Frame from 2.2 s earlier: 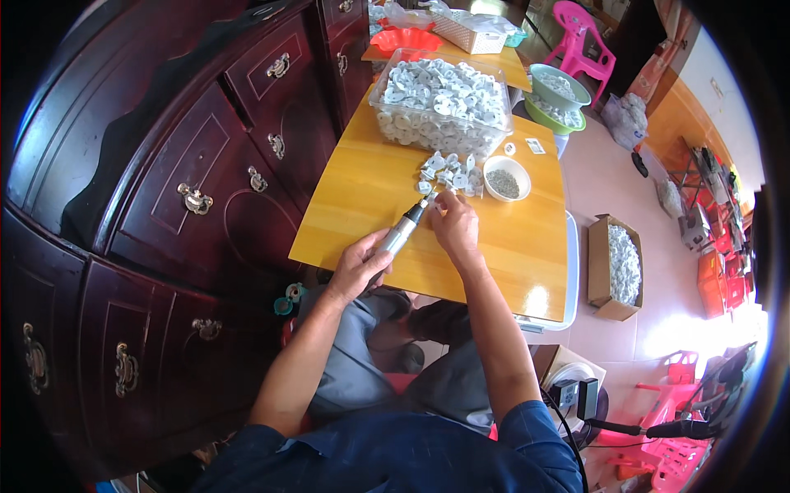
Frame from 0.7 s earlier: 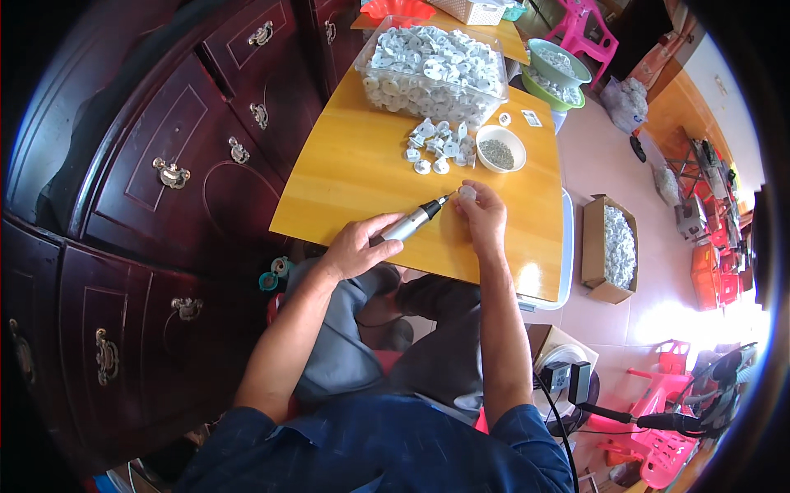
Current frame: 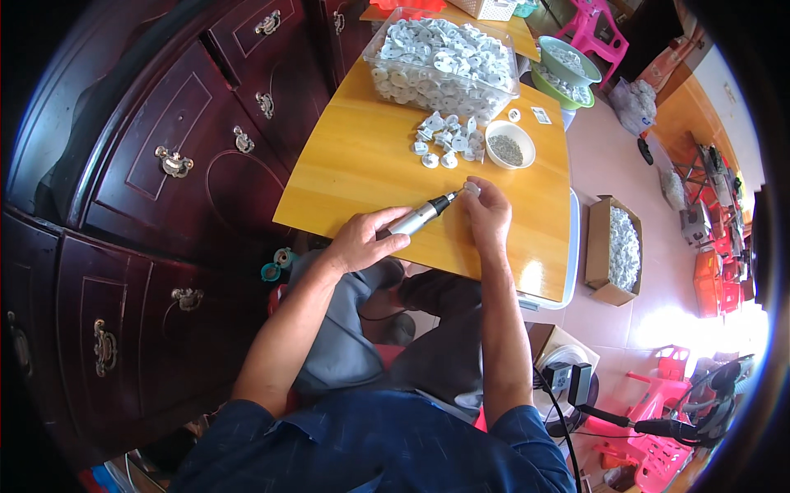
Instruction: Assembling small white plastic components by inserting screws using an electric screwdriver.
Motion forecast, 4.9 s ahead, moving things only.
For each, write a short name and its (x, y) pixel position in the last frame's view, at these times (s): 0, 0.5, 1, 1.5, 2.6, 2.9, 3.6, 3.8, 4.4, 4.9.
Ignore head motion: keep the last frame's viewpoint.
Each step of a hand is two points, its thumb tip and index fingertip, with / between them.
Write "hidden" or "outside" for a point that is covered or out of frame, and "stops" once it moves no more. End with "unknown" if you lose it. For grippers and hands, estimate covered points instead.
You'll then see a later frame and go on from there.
small white plastic component: (472, 189) (470, 192) (470, 191) hidden hidden hidden (545, 221) stops
right hand: (465, 191)/(469, 179) (464, 192)/(467, 182) (462, 190)/(465, 180) (528, 203)/(531, 191) (516, 156)/(513, 155) (510, 154)/(512, 153) (490, 154)/(485, 153) (476, 164)/(473, 165) (463, 173)/(461, 169) (460, 175)/(459, 170)

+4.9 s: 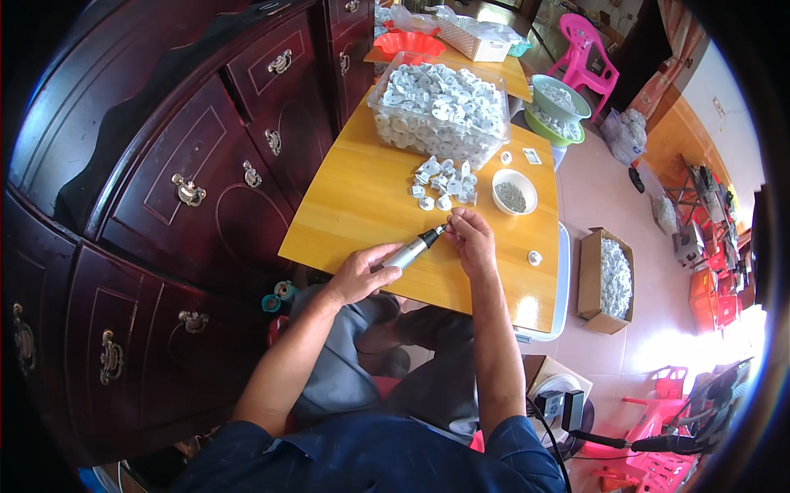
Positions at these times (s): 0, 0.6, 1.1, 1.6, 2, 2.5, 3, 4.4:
small white plastic component: (444, 203) (443, 203) (465, 213) (456, 218) stops
right hand: (455, 216)/(454, 211) (440, 209)/(444, 193) (457, 219)/(460, 206) (452, 218)/(452, 208) (451, 220)/(452, 209) (450, 221)/(452, 210) (453, 221)/(454, 209) (446, 224)/(443, 218)

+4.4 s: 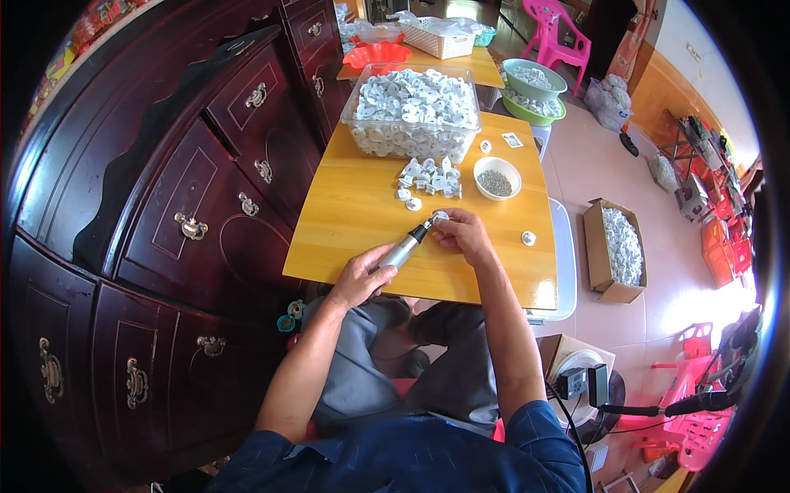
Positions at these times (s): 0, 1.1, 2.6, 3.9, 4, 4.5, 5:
small white plastic component: (441, 217) (455, 220) hidden hidden hidden (459, 217) (449, 220)
right hand: (436, 220)/(433, 215) (449, 219)/(454, 210) (446, 212)/(446, 207) (439, 214)/(439, 211) (438, 212)/(436, 208) (455, 219)/(459, 206) (445, 222)/(448, 212)

